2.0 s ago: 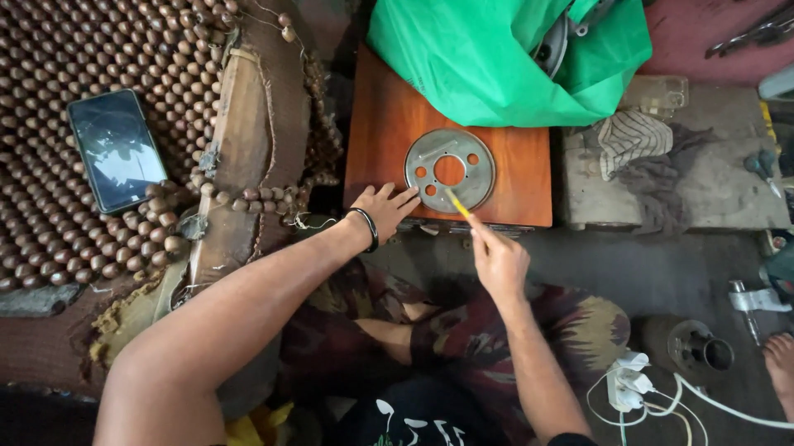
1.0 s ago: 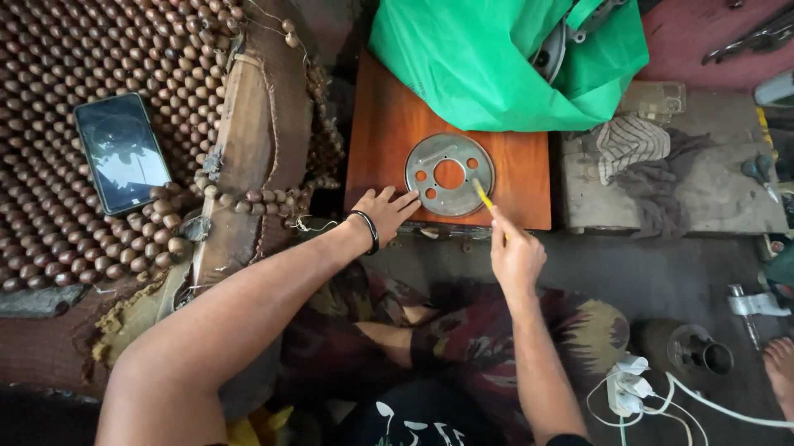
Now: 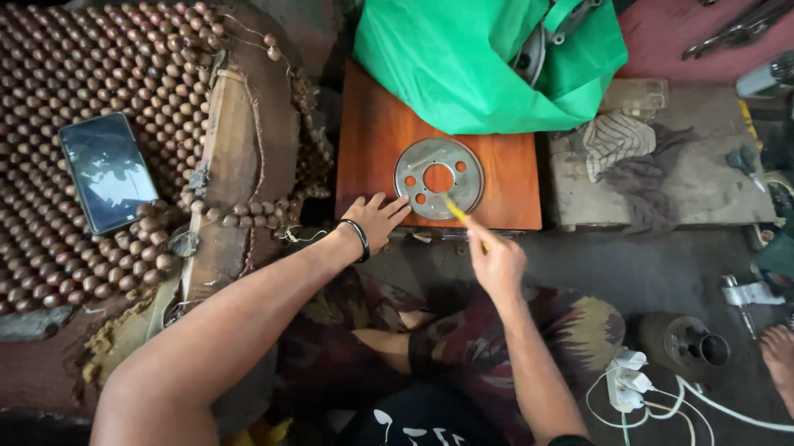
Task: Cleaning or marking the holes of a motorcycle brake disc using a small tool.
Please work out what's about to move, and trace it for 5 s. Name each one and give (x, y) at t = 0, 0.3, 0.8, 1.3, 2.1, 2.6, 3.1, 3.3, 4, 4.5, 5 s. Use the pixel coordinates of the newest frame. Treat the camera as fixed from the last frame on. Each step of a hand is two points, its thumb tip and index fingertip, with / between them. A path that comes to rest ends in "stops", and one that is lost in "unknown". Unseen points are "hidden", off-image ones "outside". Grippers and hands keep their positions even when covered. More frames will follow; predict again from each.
yellow toothbrush: (463, 217) (456, 220) (475, 209) (464, 216) (469, 214) (455, 220) (476, 206) (452, 218) (455, 221) (475, 211) (465, 211)

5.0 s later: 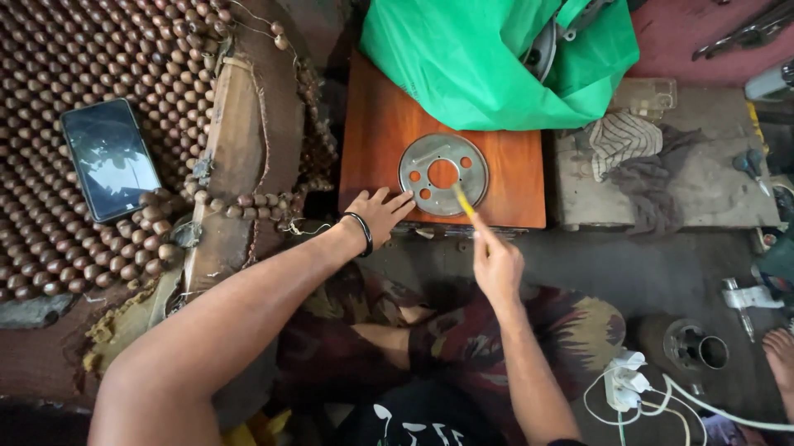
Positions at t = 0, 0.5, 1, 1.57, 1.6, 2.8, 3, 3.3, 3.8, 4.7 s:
yellow toothbrush: (469, 209) (462, 215) (482, 202) (463, 220) (468, 218) (487, 206) (456, 223) (465, 218) (483, 211) (457, 224)
right hand: (479, 237)/(472, 214) (474, 238)/(467, 218) (492, 228)/(486, 210) (478, 240)/(472, 221) (480, 239)/(474, 220) (497, 230)/(491, 213) (470, 242)/(461, 227) (478, 237)/(469, 224) (493, 231)/(489, 217) (467, 243)/(461, 230)

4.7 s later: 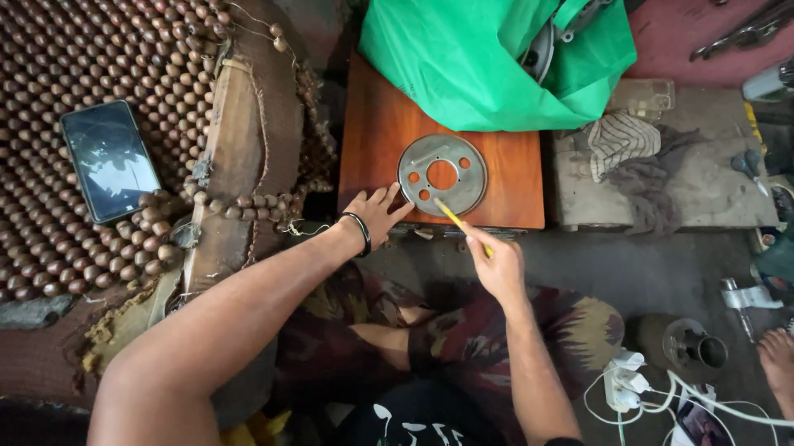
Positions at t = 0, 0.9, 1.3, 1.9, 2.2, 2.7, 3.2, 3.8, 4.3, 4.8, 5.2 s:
yellow toothbrush: (457, 222) (471, 211) (460, 217) (480, 207) (476, 211) (469, 214) (462, 214) (453, 219) (474, 209) (471, 210) (465, 213)
right hand: (467, 241)/(461, 227) (483, 230)/(476, 221) (471, 237)/(465, 225) (491, 229)/(485, 216) (487, 232)/(482, 217) (479, 233)/(474, 219) (474, 235)/(468, 221) (465, 238)/(457, 226) (485, 229)/(480, 219) (482, 231)/(478, 216) (474, 233)/(470, 221)

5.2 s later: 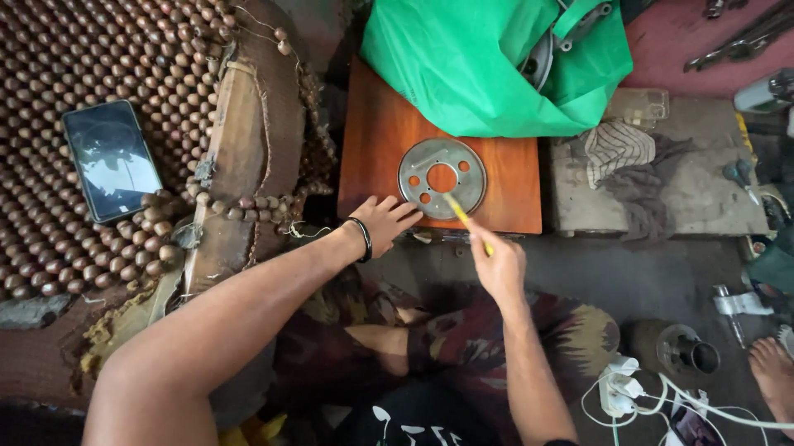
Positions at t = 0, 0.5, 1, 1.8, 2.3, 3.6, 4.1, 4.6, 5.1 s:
left hand: (387, 244)/(416, 212) (391, 239)/(403, 213) (379, 231)/(398, 201) (377, 223)/(397, 195) (382, 235)/(396, 195) stops
right hand: (472, 238)/(468, 225) (480, 236)/(477, 222) (476, 240)/(471, 226) (479, 236)/(473, 228) (476, 229)/(471, 220) (484, 232)/(478, 221) (481, 231)/(474, 218) (478, 233)/(474, 224) (484, 226)/(479, 219)

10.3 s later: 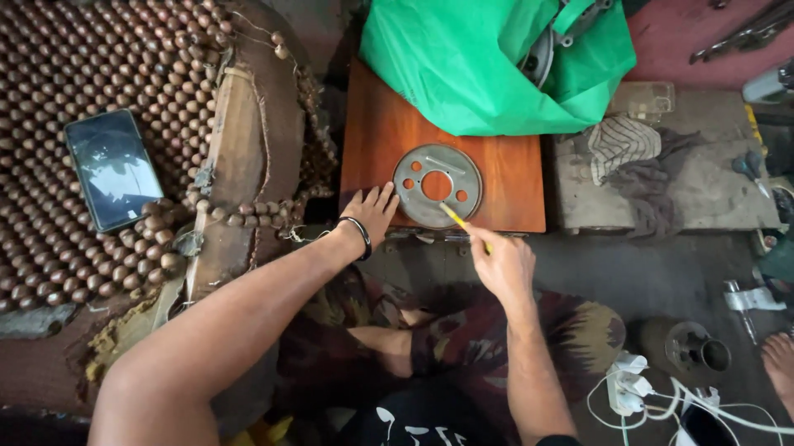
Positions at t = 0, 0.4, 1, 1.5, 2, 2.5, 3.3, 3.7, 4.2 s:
right hand: (476, 238)/(467, 230) (473, 237)/(464, 227) (478, 240)/(468, 232) (480, 231)/(471, 219) (479, 236)/(471, 224) (471, 229)/(464, 213) (472, 227)/(466, 214) (479, 241)/(471, 227) (474, 232)/(468, 216)

